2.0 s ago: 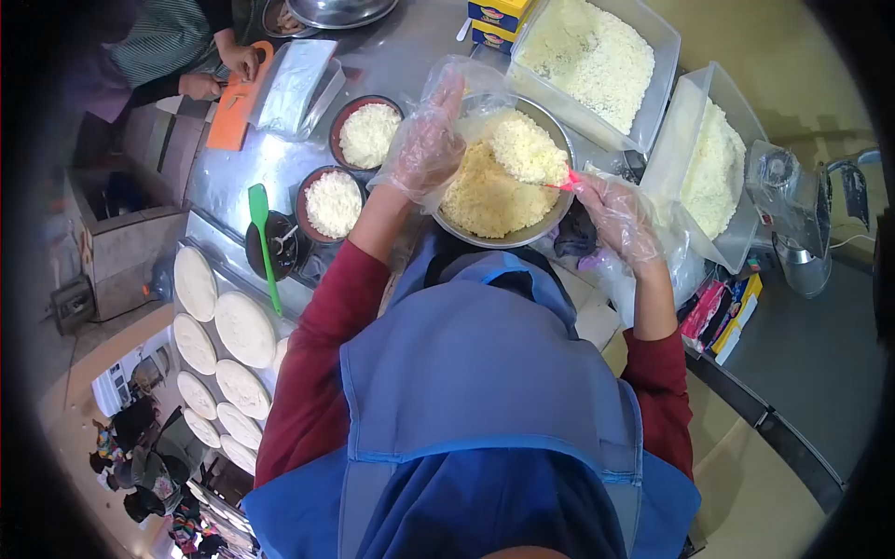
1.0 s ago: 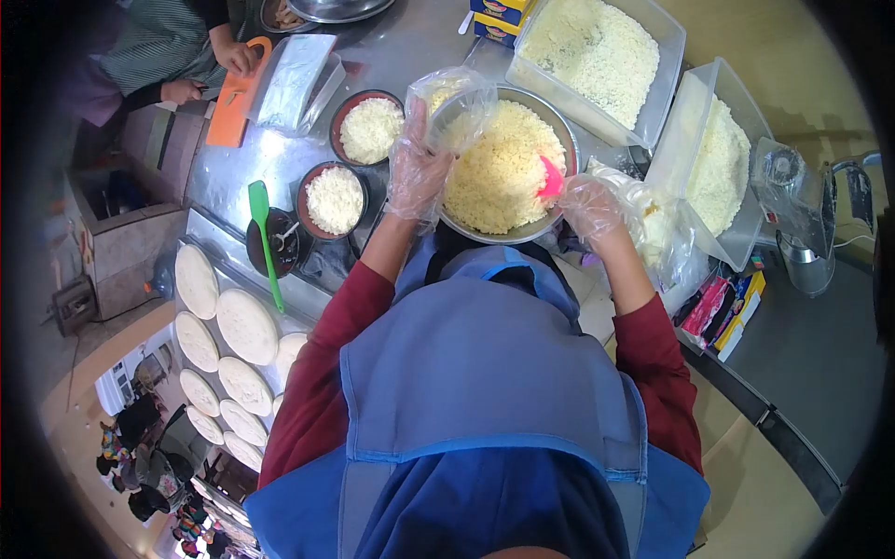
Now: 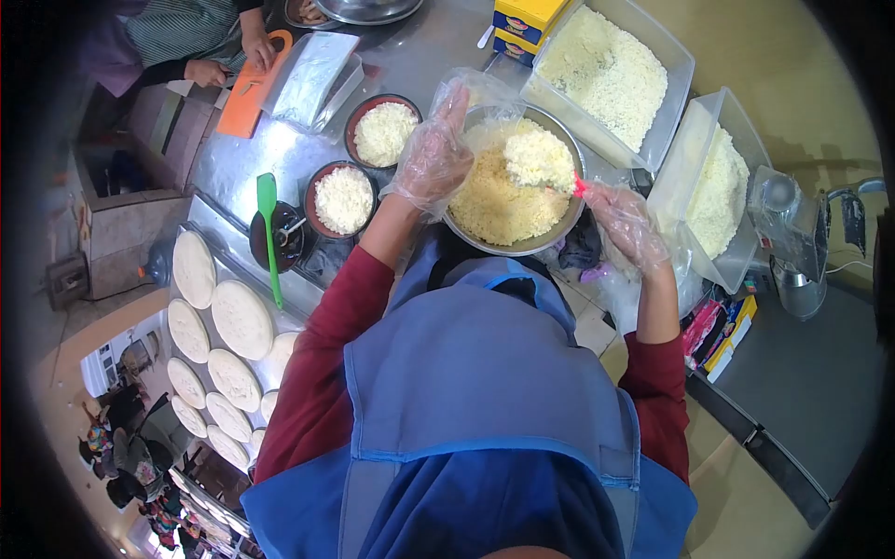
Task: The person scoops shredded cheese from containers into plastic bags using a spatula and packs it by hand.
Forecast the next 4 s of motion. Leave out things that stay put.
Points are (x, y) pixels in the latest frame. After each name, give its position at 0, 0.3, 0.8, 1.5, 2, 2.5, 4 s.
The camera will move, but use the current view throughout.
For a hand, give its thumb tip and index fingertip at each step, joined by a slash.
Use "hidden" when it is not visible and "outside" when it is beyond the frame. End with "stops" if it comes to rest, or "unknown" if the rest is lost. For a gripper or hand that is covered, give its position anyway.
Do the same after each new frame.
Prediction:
pink plastic spatula: (569, 182) (501, 120) (553, 127) (542, 187) (545, 186) (527, 130) (532, 191)
clear plastic bag of shredded cheese: (477, 109) (472, 104) (458, 107) (463, 115) (458, 109) (462, 105) (461, 115)
left hand: (459, 143)/(461, 88) (457, 142)/(447, 80) (447, 145)/(427, 88) (457, 163)/(435, 112) (443, 141)/(425, 84) (451, 142)/(439, 84) (452, 153)/(429, 103)
right hand: (584, 193)/(579, 185) (511, 139)/(512, 125) (579, 157)/(575, 116) (550, 197)/(554, 188) (551, 196)/(557, 190) (536, 142)/(539, 126) (538, 201)/(544, 195)

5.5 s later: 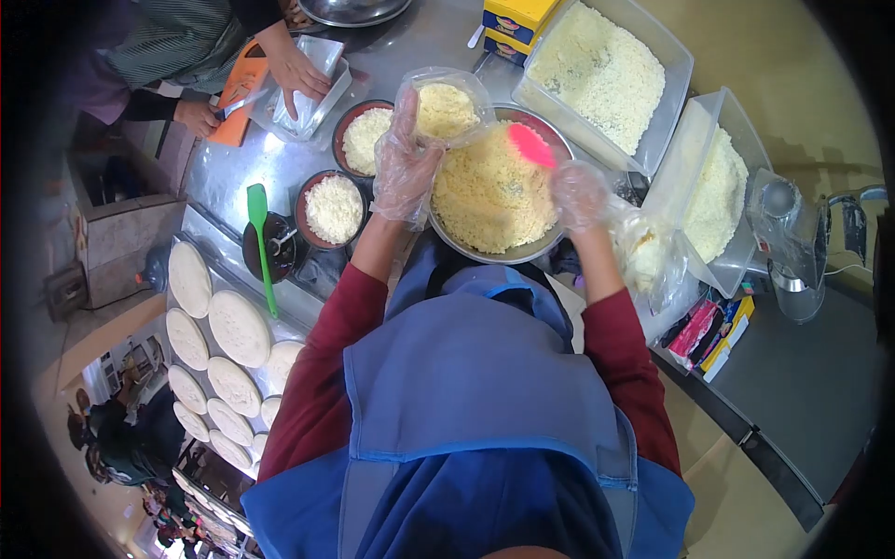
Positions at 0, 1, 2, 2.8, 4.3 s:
pink plastic spatula: (538, 152) (531, 193) (508, 119) (532, 190) (502, 215)
clear plastic bag of shredded cheese: (447, 109) (452, 112) (436, 106) (457, 71) (470, 104)
left hand: (436, 145)/(413, 89) (439, 155)/(426, 97) (431, 144)/(409, 88) (430, 95)/(428, 39) (441, 134)/(433, 95)
right hand: (563, 171)/(566, 171) (537, 203)/(539, 197) (537, 154)/(528, 112) (501, 64)/(509, 74) (531, 230)/(536, 226)

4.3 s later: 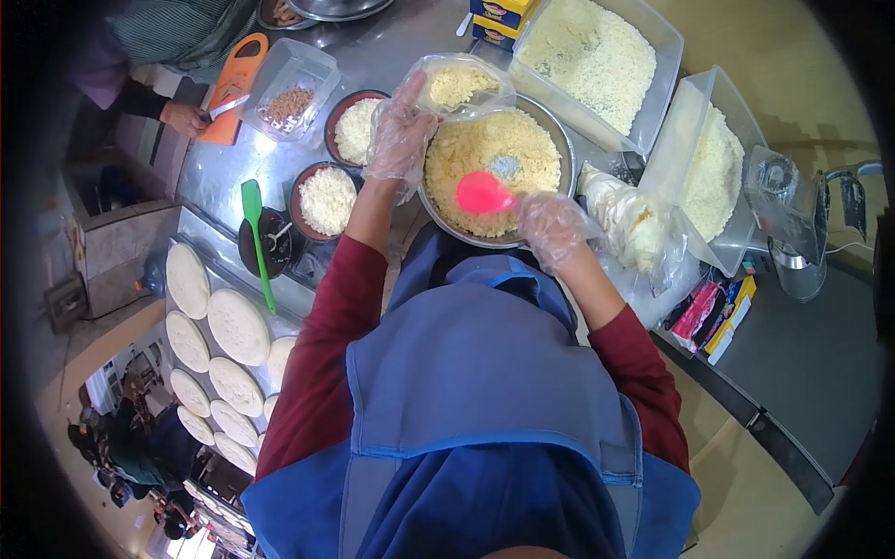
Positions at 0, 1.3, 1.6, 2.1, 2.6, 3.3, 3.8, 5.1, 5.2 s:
pink plastic spatula: (496, 197) (545, 189) (535, 129) (536, 123) (538, 150) (523, 173) (486, 88) (520, 174) (520, 174)
clear plastic bag of shredded cheese: (460, 88) (468, 84) (468, 81) (459, 88) (461, 86) (464, 86) (460, 86) (441, 51) (429, 37)
left hand: (432, 119)/(423, 82) (442, 114)/(435, 61) (442, 117)/(440, 58) (436, 117)/(425, 62) (436, 117)/(422, 66) (443, 118)/(432, 61) (442, 110)/(432, 55) (402, 41)/(398, 7) (391, 27)/outside
right hand: (527, 212)/(532, 207) (562, 203)/(563, 193) (564, 150)/(566, 136) (571, 154)/(564, 119) (557, 188)/(560, 170) (541, 183)/(542, 176) (513, 108)/(513, 89) (467, 16)/(479, 22) outside/(469, 7)

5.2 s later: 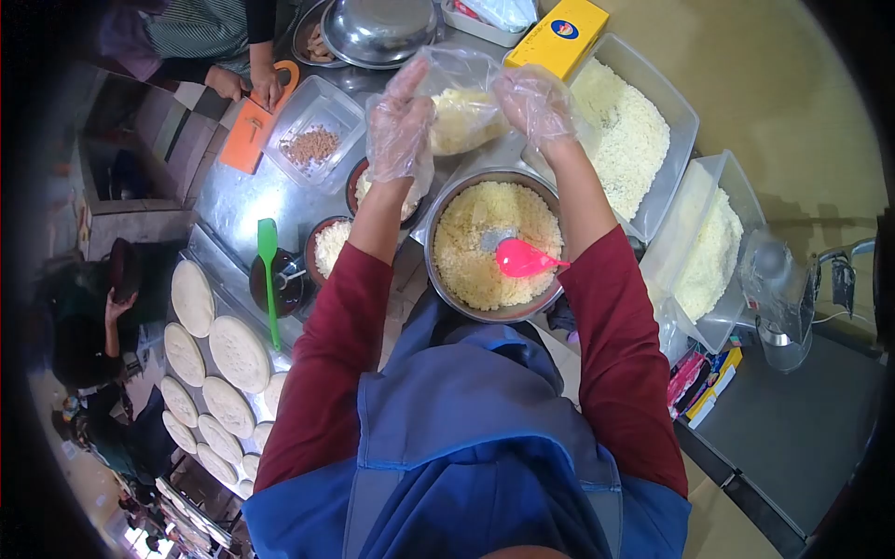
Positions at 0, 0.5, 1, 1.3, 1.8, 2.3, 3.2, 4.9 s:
pink plastic spatula: (530, 260) (530, 260) (530, 260) (531, 259) (517, 203) (531, 274) (529, 258) (496, 153)
clear plastic bag of shredded cheese: (460, 112) (469, 119) (468, 128) stops
left hand: (427, 103)/(426, 61) (441, 133)/(443, 98) (438, 152)/(437, 120) (424, 248)/(419, 245) (438, 276)/(437, 284) (440, 280)/(437, 261) (478, 188)/(477, 179) (448, 150)/(452, 108)
right hand: (498, 79)/(503, 87) (509, 122)/(512, 119) (517, 112)/(527, 104) (553, 257)/(559, 251) (537, 230)/(539, 219) (547, 290)/(545, 281) (538, 270)/(536, 259) (535, 193)/(515, 154)

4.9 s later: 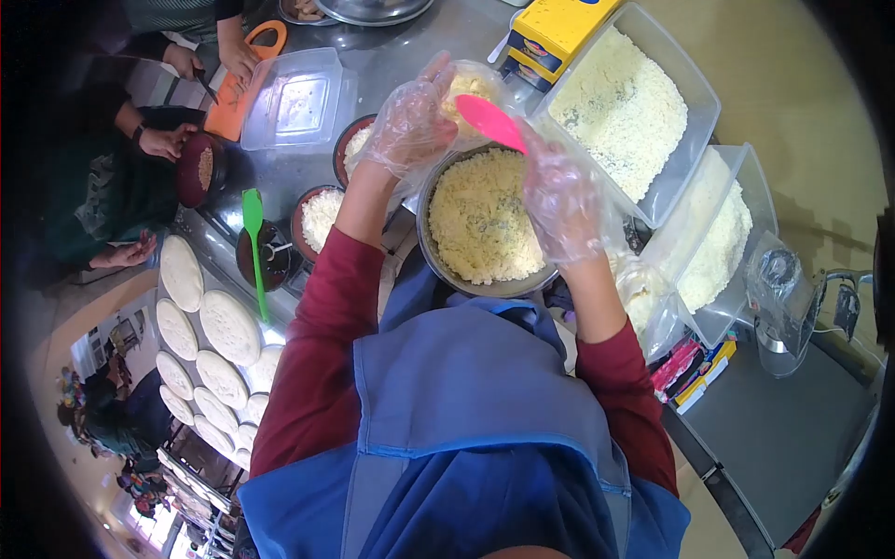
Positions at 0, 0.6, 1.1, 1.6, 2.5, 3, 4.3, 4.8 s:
pink plastic spatula: (499, 126) (504, 215) (545, 235) (503, 232) (516, 131) (538, 167) (523, 229) (523, 229)
clear plastic bag of shredded cheese: (470, 95) (465, 104) (465, 104) (465, 104) (456, 97) (458, 109) (458, 109) (461, 84)
left hand: (445, 118)/(452, 72) (399, 213)/(398, 191) (424, 231)/(412, 197) (416, 223)/(408, 195) (435, 135)/(448, 89) (398, 173)/(409, 146) (416, 169)/(394, 131) (424, 77)/(415, 38)
right hand: (541, 172)/(521, 128) (533, 237)/(522, 207) (562, 255)/(561, 243) (512, 244)/(509, 222) (531, 153)/(530, 131) (577, 199)/(566, 157) (522, 182)/(529, 158) (515, 79)/(518, 65)

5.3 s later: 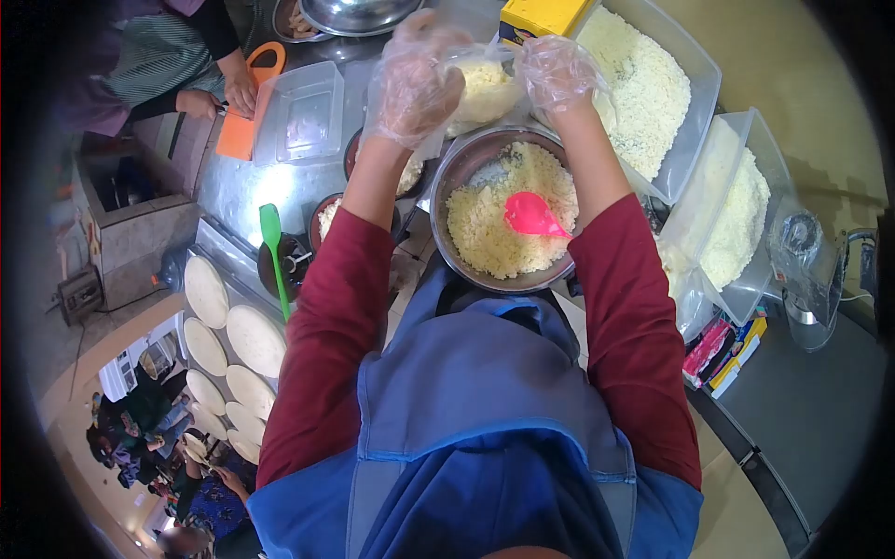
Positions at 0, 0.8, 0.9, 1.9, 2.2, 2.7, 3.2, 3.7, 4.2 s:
pink plastic spatula: (537, 218) (545, 216) (561, 218) (548, 217) (578, 216) (518, 89) (539, 98) (544, 216) (515, 230)
left hand: (453, 55)/(446, 15) (468, 179)/(443, 154) (452, 209)/(428, 206) (446, 187)/(426, 154) (484, 121)/(480, 95) (445, 202)/(431, 202) (464, 232)/(468, 243) (469, 235)/(476, 237) (463, 232)/(469, 236)
right hand: (521, 58)/(528, 48) (575, 254)/(578, 241) (587, 252)/(590, 238) (571, 234)/(564, 222) (602, 234)/(595, 216) (549, 111)/(545, 96) (581, 147)/(571, 116) (578, 240)/(578, 232) (523, 243)/(520, 231)

